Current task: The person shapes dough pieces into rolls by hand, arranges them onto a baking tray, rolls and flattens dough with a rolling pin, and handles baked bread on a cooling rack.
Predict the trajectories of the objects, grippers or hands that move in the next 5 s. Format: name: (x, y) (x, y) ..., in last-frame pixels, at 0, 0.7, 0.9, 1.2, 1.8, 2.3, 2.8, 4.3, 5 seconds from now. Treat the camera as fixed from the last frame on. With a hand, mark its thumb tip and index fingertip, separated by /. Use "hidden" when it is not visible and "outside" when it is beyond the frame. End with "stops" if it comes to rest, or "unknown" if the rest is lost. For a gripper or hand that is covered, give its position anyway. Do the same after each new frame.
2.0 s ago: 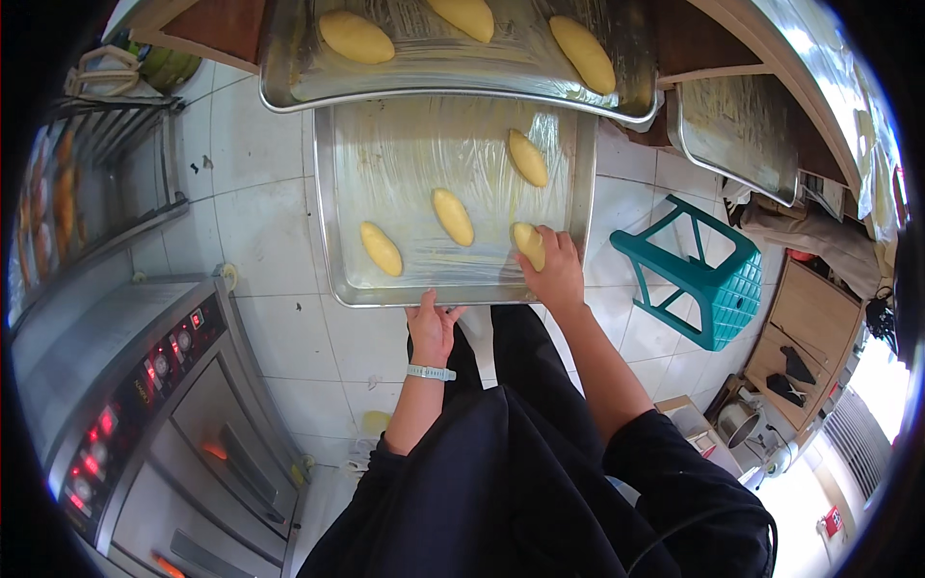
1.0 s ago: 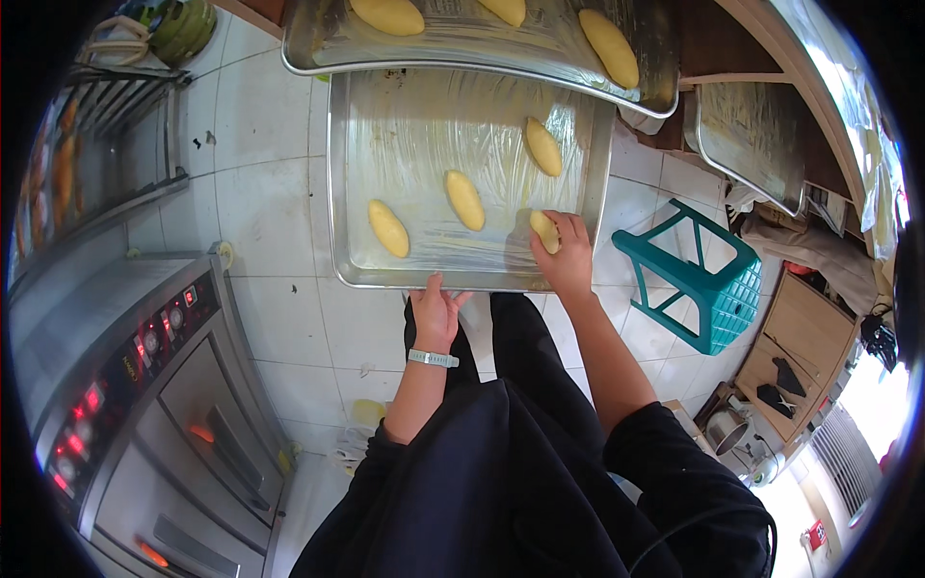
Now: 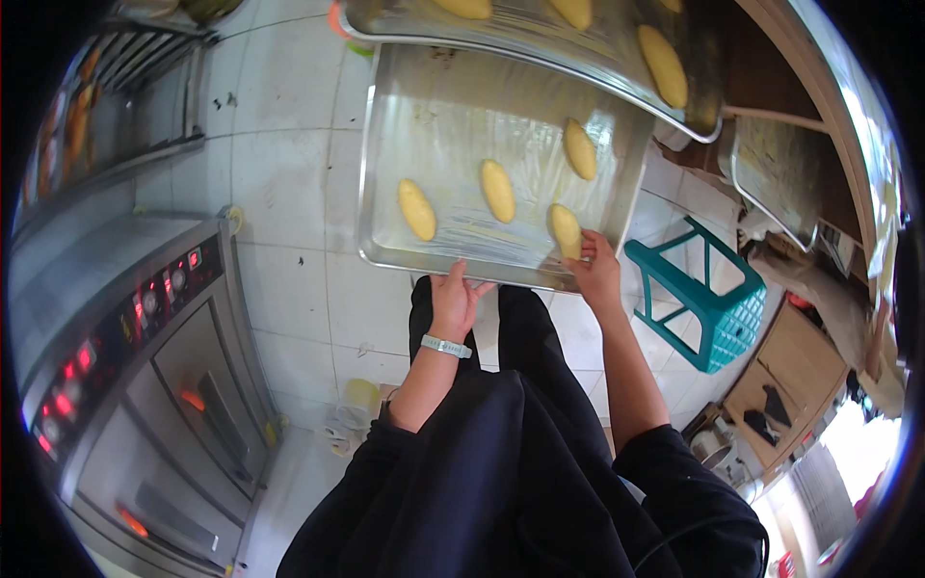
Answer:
greased metal baking tray: (503, 163) (504, 151) (511, 142) (501, 139) (504, 140) (503, 139) (503, 139) (519, 111) (657, 87)
oval dough roll: (565, 231) (571, 210) (571, 210) (571, 210) (571, 210) (571, 210) (571, 210) hidden hidden
oval dough roll: (416, 210) (416, 210) (416, 210) (412, 177) (416, 177) (417, 173) (417, 170) hidden hidden
left hand: (461, 255)/(457, 242) (470, 250)/(466, 232) (478, 234)/(475, 218) (480, 233)/(477, 219) (481, 228)/(477, 217) (480, 227)/(471, 213) (482, 234)/(478, 215) (480, 80)/(477, 72) (673, 105)/(663, 106)
right hand: (566, 262)/(582, 227) (478, 238)/(481, 216) (423, 197)/(444, 163) (406, 182)/(433, 152) (425, 168)/(441, 150) (439, 194)/(447, 157) (423, 182)/(444, 141) (558, 500)/(596, 454) (589, 375)/(595, 374)

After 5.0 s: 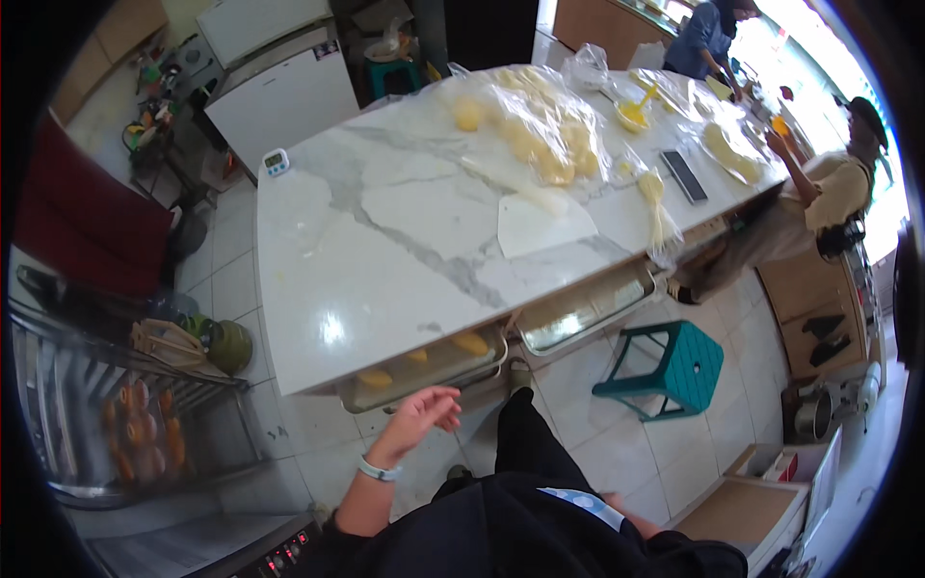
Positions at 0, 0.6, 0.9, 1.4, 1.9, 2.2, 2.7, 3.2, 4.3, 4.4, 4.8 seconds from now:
clear plastic cover sheet: (523, 123) (535, 105) (531, 123) stops
round yellow dough piece: (467, 114) (474, 131) (467, 122) (419, 159) (384, 279) (384, 279) (384, 279) (397, 292) (437, 173) (443, 190) (430, 206)
white rolling pin: (513, 188) (513, 188) (513, 188) (505, 196) (392, 269) (386, 260) (383, 281) (409, 345) (393, 350) stops
left hand: (445, 393)/(453, 386) (485, 142)/(462, 136) (473, 134)/(459, 126) (415, 178)/(415, 150) (362, 276)/(340, 258) (354, 254)/(352, 263) (361, 275)/(343, 257) (370, 369)/(357, 343) (360, 375)/(345, 353) stops
right hand: (599, 492)/(608, 489) (558, 99)/(566, 82) (607, 124)/(629, 104) (523, 219)/(528, 199) (435, 273)/(424, 250) (408, 257)/(411, 236) (416, 265)/(409, 242) (390, 271)/(387, 258) (441, 187)/(439, 174) (440, 225)/(436, 206) (415, 225)/(424, 185)

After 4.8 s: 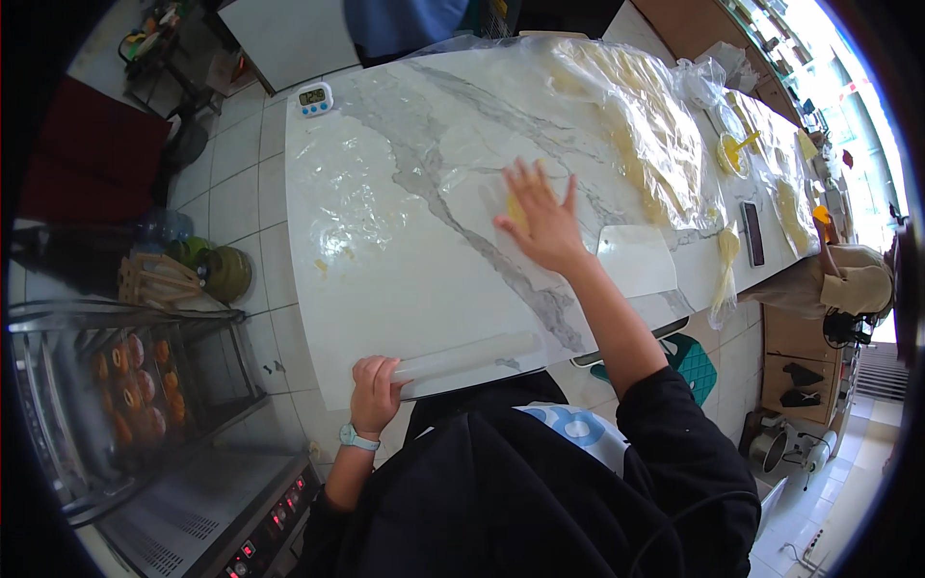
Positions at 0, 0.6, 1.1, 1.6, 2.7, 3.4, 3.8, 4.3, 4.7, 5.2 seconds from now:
clear plastic cover sheet: (643, 127) (643, 127) (643, 127) (643, 127) (643, 127) (646, 99) (639, 112) (645, 121) stops
round yellow dough piece: hidden hidden hidden hidden hidden (565, 72) (557, 81) (582, 125) (455, 332) (455, 332)
white rolling pin: (455, 357) (447, 337) (438, 319) (432, 319) (452, 333) (415, 307) (404, 310) (386, 320) (433, 340) (451, 300)
left hand: (407, 374)/(395, 355) (416, 360)/(393, 335) (422, 334)/(396, 317) (416, 335)/(392, 318) (396, 378)/(404, 377) (418, 340)/(432, 361) (412, 343)/(430, 363) (397, 358)/(422, 356) (417, 379)/(402, 361) (421, 298)/(402, 292)
right hand: (502, 218)/(519, 168) (516, 231)/(538, 194) (688, 225)/(699, 209) (691, 221)/(696, 215) (450, 319)/(454, 310) (592, 50)/(583, 33) (559, 95)/(546, 69) (586, 149)/(570, 113) (498, 353)/(487, 287) (487, 275)/(486, 268)

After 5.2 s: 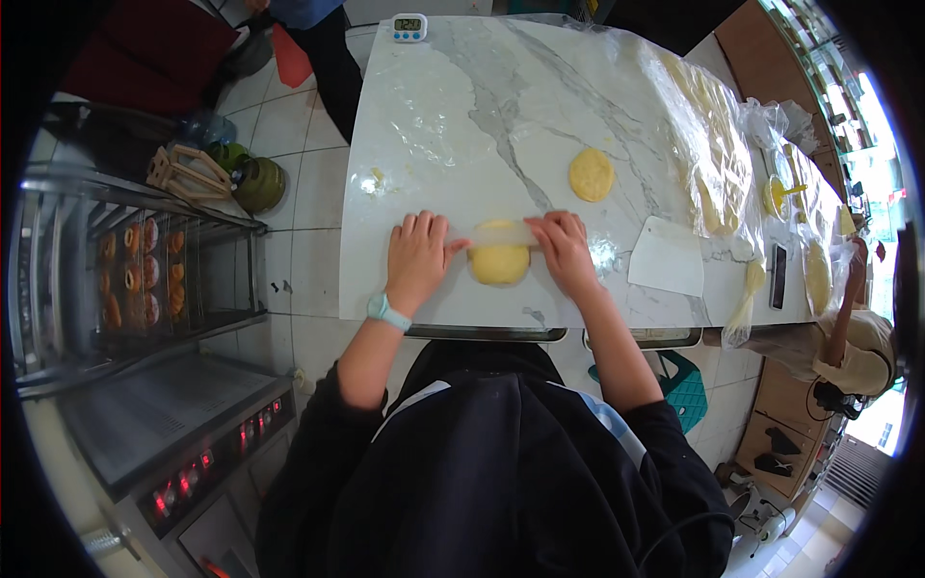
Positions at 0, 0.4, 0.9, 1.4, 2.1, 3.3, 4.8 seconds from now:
round yellow dough piece: (499, 253) (499, 253) (499, 253) (495, 268) (505, 297) (531, 156) (522, 158)
white rolling pin: (494, 237) (500, 246) (493, 307) (452, 314) (403, 199) (407, 205) (363, 236)
left hand: (463, 232)/(445, 223) (461, 222)/(449, 220) (447, 310)/(457, 287) (395, 322)/(398, 303) (379, 249)/(362, 232) (387, 248)/(368, 232) (366, 286)/(342, 274)
right hand: (531, 227)/(531, 220) (547, 222)/(552, 225) (544, 304)/(541, 279) (504, 250)/(515, 226) (523, 268)/(528, 252) (543, 134)/(556, 114) (462, 180)/(458, 123)

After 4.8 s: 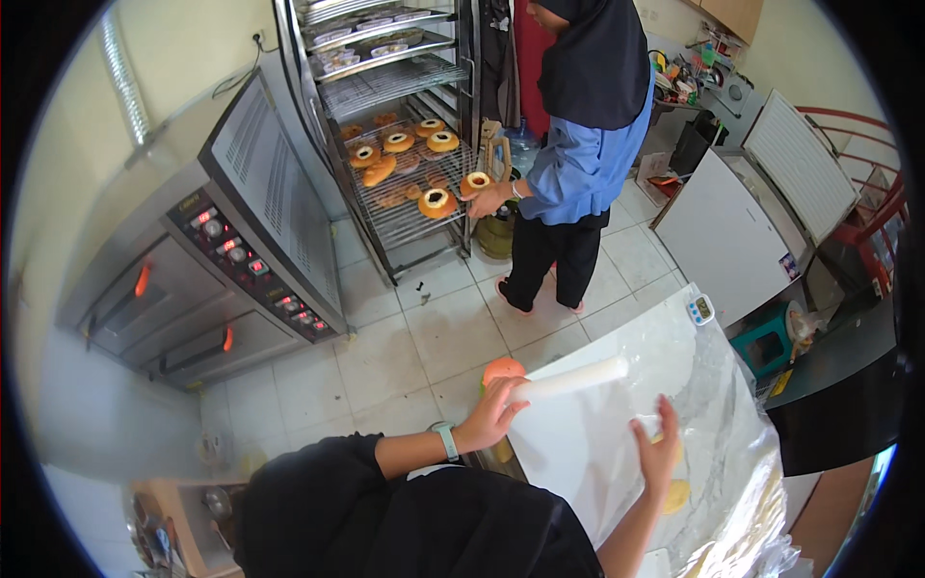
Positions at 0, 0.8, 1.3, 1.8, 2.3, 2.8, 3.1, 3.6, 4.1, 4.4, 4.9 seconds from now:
white rolling pin: (564, 381) (600, 427) (604, 431) (604, 429) (603, 431) (603, 430) (603, 430) (603, 431) (605, 429) (611, 427) (605, 421)
left hand: (525, 400)/(526, 379) (434, 270)/(437, 257) (429, 242)/(408, 220) (436, 244)/(404, 215) (437, 243)/(409, 215) (440, 243)/(412, 214) (440, 242)/(412, 214) (437, 242)/(408, 216) (427, 241)/(398, 216) (425, 241)/(395, 217) (389, 240)/(356, 223)
right hand: (630, 424)/(662, 395) (598, 409)/(585, 406) (604, 414)/(591, 412) (603, 411)/(590, 411) (604, 412)/(589, 410) (604, 412)/(590, 411) (605, 411)/(589, 411) (606, 410)/(589, 413) (606, 410)/(592, 412) (611, 407)/(596, 410) (608, 402)/(596, 399)

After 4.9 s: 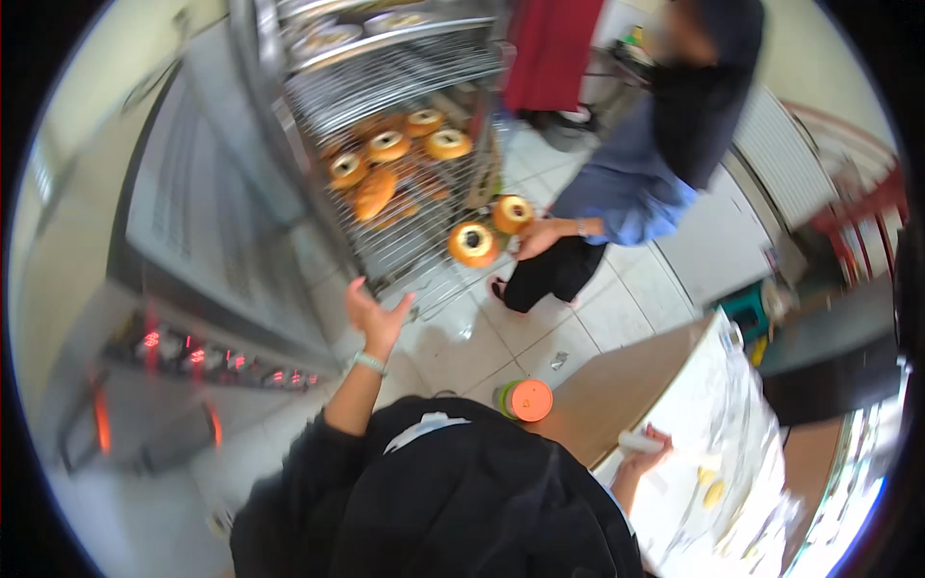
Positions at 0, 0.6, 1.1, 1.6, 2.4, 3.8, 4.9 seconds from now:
white rolling pin: (668, 452) (647, 446) (654, 476) (661, 477) (659, 494) hidden hidden
left hand: (414, 292)/(364, 273) (533, 387)/(514, 341) (501, 388)/(455, 313) (418, 272)/(377, 207) (468, 254)/(424, 199) (464, 243)/(404, 214) (447, 224)/(379, 189)
right hand: (668, 435)/(657, 433) (644, 433)/(625, 436) (650, 464)/(634, 456) (661, 462)/(649, 458) (665, 479)/(654, 476) unknown

